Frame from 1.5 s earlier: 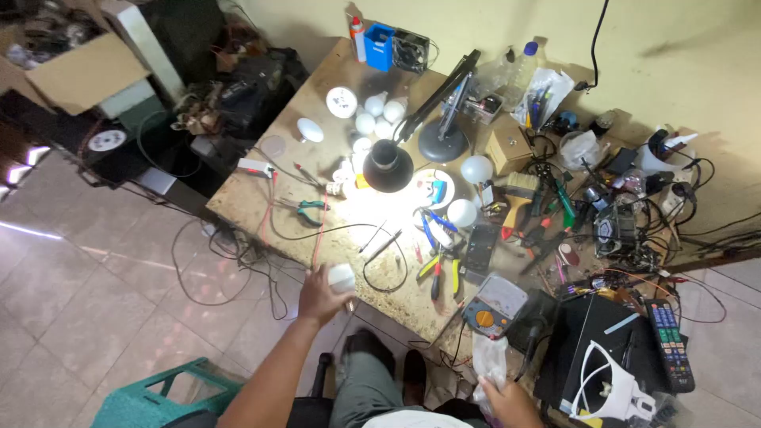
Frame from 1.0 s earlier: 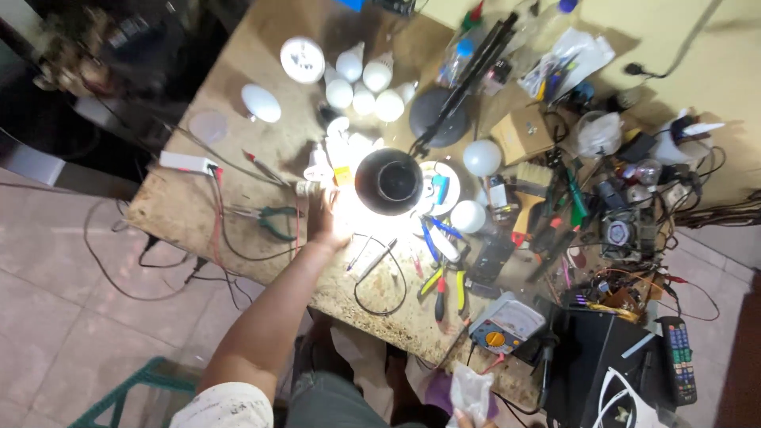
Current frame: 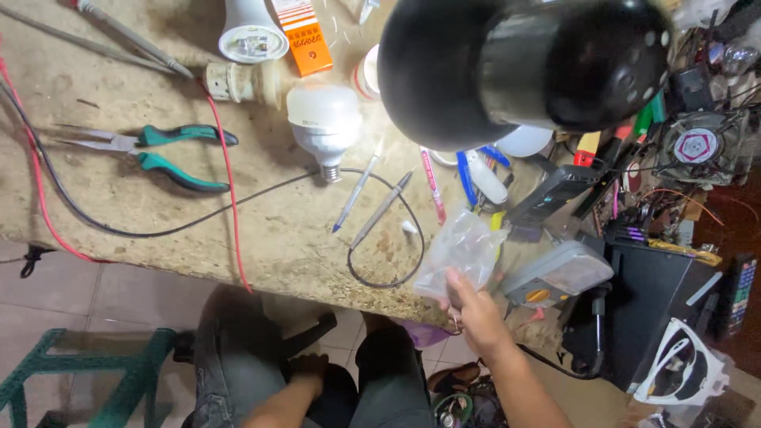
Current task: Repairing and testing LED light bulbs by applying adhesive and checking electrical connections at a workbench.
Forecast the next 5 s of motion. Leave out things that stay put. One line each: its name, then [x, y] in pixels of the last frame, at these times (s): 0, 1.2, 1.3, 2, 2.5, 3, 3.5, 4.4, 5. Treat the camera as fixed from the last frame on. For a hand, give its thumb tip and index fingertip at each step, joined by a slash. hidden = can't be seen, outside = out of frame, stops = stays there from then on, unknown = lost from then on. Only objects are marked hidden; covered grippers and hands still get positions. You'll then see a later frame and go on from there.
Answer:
clear plastic zip bag: [459, 253] [257, 377] [233, 381] [197, 337] [161, 328] [163, 337] [151, 393] [154, 396] outside
thin white wire: hidden hidden hidden [263, 380] [301, 391] hidden hidden hidden hidden
black swivel chair: [331, 392] [275, 330] stops
left hand: [315, 384]/[323, 365] [259, 381]/[256, 381] [247, 380]/[244, 378] [209, 354]/[211, 351] [173, 339]/[180, 337] [189, 357]/[192, 337] [195, 388]/[199, 378] [219, 381]/[213, 381] outside/[91, 410]
right hand: [452, 274]/[439, 294] [259, 408]/[261, 427] [262, 417]/outside [286, 390]/[282, 384] [330, 397]/[325, 387] [378, 342]/[420, 334] outside outside outside

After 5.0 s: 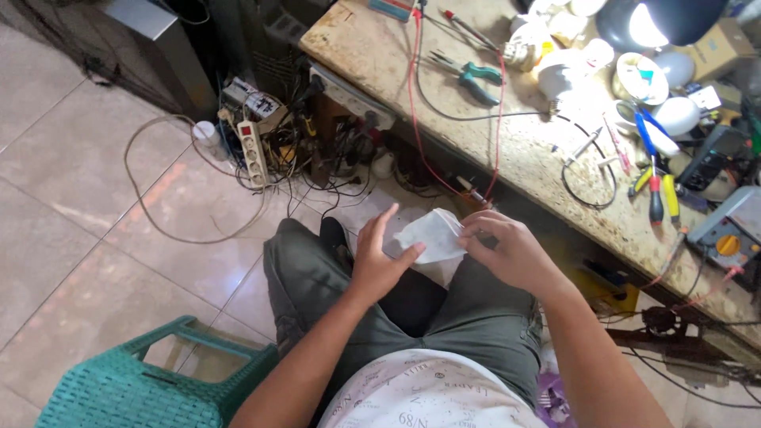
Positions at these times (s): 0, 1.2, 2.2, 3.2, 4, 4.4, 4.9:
clear plastic zip bag: [430, 237] [431, 272] hidden hidden [348, 135] [351, 135] [336, 127]
left hand: [423, 247]/[396, 203] [431, 254]/[432, 253] [352, 129]/[358, 129] [344, 128]/[341, 127] [342, 122]/[338, 126] [345, 130]/[338, 123] [339, 130]/[329, 129]
right hand: [464, 241]/[461, 238] [434, 255]/[438, 239] [457, 225]/[459, 217] [384, 144]/[381, 133] [366, 140]/[363, 131] [369, 124]/[366, 132] [380, 139]/[385, 149]

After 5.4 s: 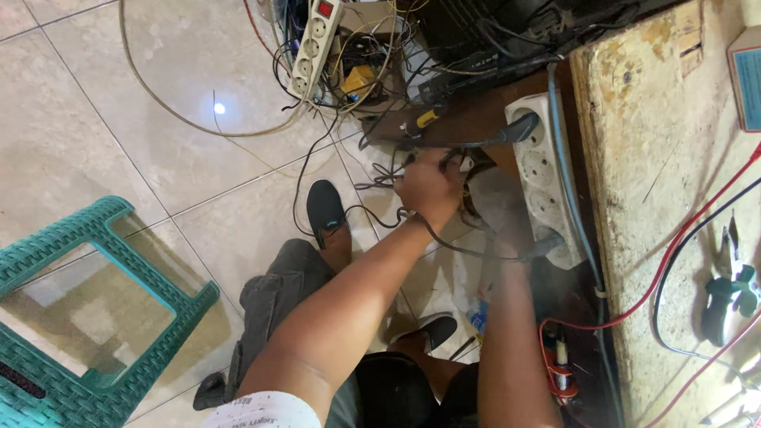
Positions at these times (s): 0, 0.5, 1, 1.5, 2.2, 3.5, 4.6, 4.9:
clear plastic zip bag: [461, 174] [466, 178] [471, 181] [466, 175] [467, 185] [462, 183] [462, 198] [462, 193]
left hand: [455, 162]/[446, 154] [455, 152]/[430, 140] [474, 195]/[466, 172] [462, 169]/[460, 160] [464, 173]/[458, 170] [449, 165]/[447, 182] [474, 183]/[458, 195] [458, 180]/[451, 186]
right hand: [496, 206]/[488, 211] [492, 186]/[483, 190] [478, 163]/[467, 177] [471, 161]/[466, 176] [469, 168]/[469, 193] [463, 169]/[469, 192] [479, 161]/[467, 166] [484, 184]/[477, 185]

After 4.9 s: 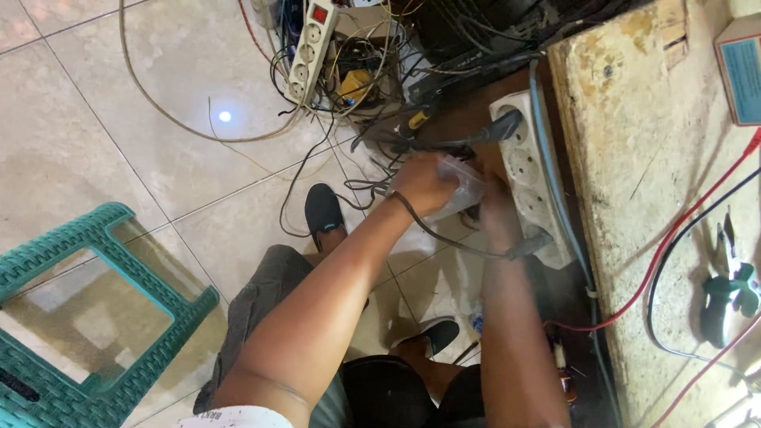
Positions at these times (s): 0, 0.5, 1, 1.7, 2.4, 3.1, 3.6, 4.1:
clear plastic zip bag: [459, 188] [450, 182] [450, 175] [472, 261] outside outside outside outside
white and blue pen: hidden hidden hidden hidden [692, 398] outside outside outside
left hand: [454, 174]/[448, 180] [451, 172]/[447, 170] [447, 161]/[437, 154] [498, 236]/[484, 216] outside outside outside outside
right hand: [482, 179]/[475, 180] [480, 182]/[486, 170] [479, 183]/[480, 169] [473, 279]/[473, 277] outside outside outside outside

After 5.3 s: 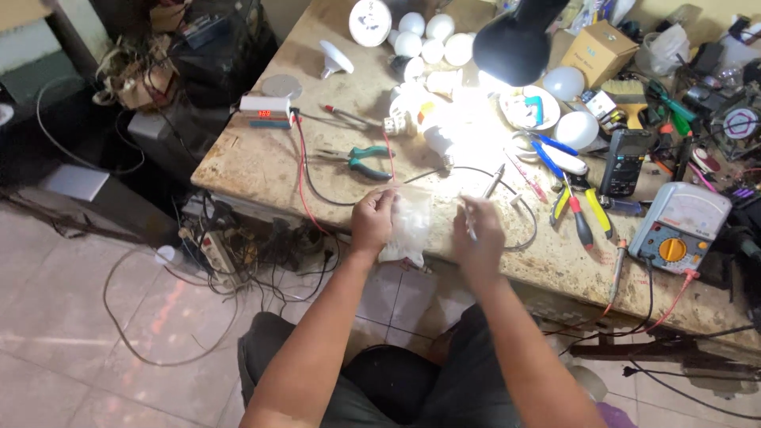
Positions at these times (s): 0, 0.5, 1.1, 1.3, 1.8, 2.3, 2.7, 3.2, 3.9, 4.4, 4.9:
clear plastic zip bag: [408, 226] [343, 324] [309, 236] [306, 238] [301, 242] [280, 238] [270, 245] [270, 244] [285, 243] [289, 239] [281, 236]
white and blue pen: [468, 221] [447, 200] stops
left hand: [393, 191]/[397, 193] [336, 299]/[328, 286] [273, 236]/[268, 231] [258, 231]/[264, 229] [268, 231]/[276, 232] [277, 232]/[280, 232] [269, 231]/[273, 230] [275, 234]/[276, 232] [272, 236]/[274, 238] [274, 236]/[278, 237] [263, 236]/[261, 237]
right hand: [461, 212]/[461, 197] [344, 302]/[349, 296] [349, 257]/[351, 253] [326, 244]/[330, 246] [304, 222]/[302, 226] [262, 228]/[266, 233] [253, 228]/[252, 232] [239, 230]/[242, 233] [284, 228]/[280, 230] [297, 241]/[298, 230] [290, 231]/[304, 221]

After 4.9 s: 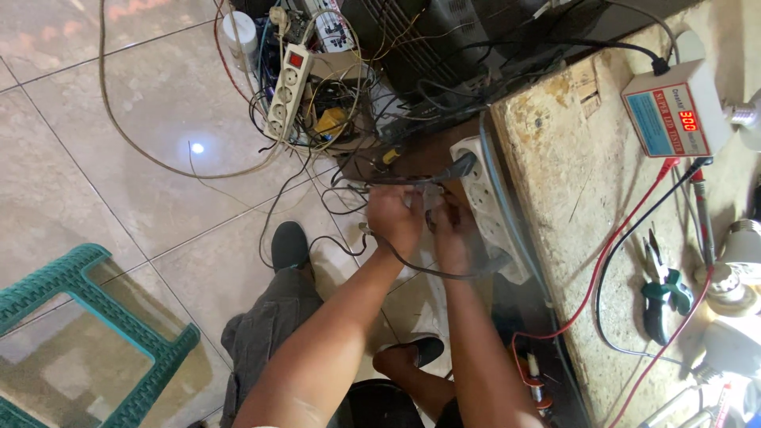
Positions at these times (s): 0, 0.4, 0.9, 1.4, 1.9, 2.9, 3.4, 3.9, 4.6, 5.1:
left hand: [415, 192]/[411, 188] [432, 241]/[407, 224] [473, 377]/[460, 352] outside outside outside outside outside outside outside
right hand: [434, 202]/[451, 199] [434, 287]/[431, 283] outside outside outside outside outside outside outside outside

